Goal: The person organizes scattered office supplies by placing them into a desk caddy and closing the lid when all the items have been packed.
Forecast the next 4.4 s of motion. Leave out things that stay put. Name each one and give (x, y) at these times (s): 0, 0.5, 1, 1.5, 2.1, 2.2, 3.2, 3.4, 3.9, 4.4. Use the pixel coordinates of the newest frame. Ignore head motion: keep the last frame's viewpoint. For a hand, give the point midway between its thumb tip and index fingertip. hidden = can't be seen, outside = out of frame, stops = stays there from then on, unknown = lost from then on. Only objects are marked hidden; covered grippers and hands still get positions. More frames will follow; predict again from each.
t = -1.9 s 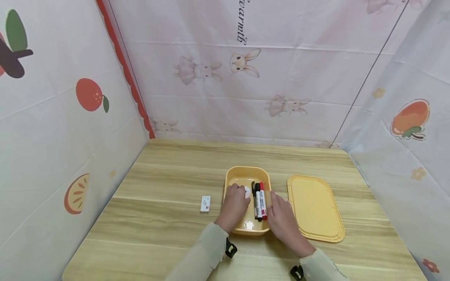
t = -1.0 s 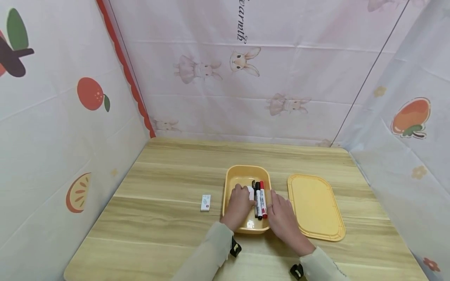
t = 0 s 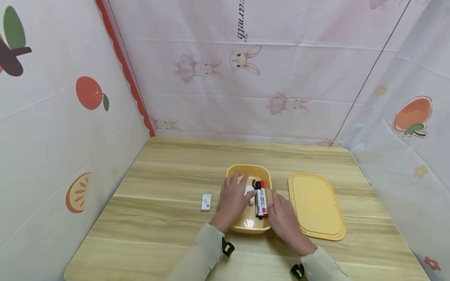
small white staple box: (206, 202) (206, 202) (206, 202) (206, 201) (206, 200) (206, 200) (216, 186) (225, 183) (241, 181) (241, 184)
left hand: (248, 183) (228, 181) (209, 189) (205, 196) (203, 200) (202, 199) (213, 185) (222, 182) (238, 182) (235, 186)

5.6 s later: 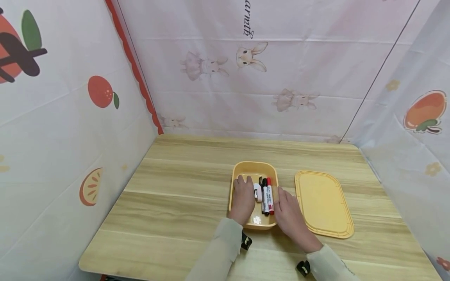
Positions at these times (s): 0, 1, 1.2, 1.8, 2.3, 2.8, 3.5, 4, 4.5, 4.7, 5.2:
yellow plastic lid: (323, 203) (323, 203) (323, 203) (323, 203) (323, 203) (323, 202) (323, 202) (323, 202) (328, 193) (325, 190) (302, 183)
left hand: (245, 186) (286, 183) (301, 188) (312, 195) (299, 196) (297, 201) (294, 199) (294, 198) (299, 188) (295, 185) (271, 176)
right hand: (275, 192) (294, 183) (307, 183) (337, 194) (342, 202) (344, 202) (345, 202) (346, 202) (349, 193) (348, 190) (325, 182)

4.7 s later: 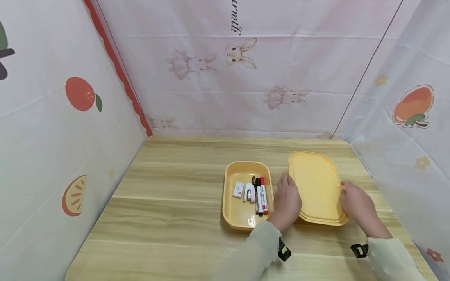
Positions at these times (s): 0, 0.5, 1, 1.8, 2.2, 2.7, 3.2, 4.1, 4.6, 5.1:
yellow plastic lid: (317, 188) (294, 182) (267, 186) (251, 192) (252, 190) (247, 190) (246, 190) (244, 183) (243, 177) (241, 179)
left hand: (288, 183) (264, 176) (236, 179) (227, 176) (261, 167) (269, 170) (268, 171) (263, 155) (255, 148) (242, 146)
right hand: (340, 186) (317, 180) (291, 181) (274, 185) (273, 186) (270, 187) (268, 189) (261, 179) (270, 174) (271, 171)

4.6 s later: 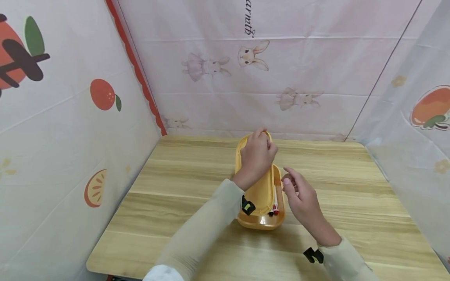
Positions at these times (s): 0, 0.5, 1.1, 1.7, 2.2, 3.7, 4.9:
yellow plastic lid: (255, 175) (253, 176) (255, 182) (259, 183) (264, 178) (259, 191) (259, 191)
left hand: (266, 147) (254, 145) (250, 151) (246, 152) (238, 152) (234, 171) (249, 194)
right hand: (281, 173) (282, 170) (261, 185) (267, 188) (280, 182) (278, 197) (269, 172)

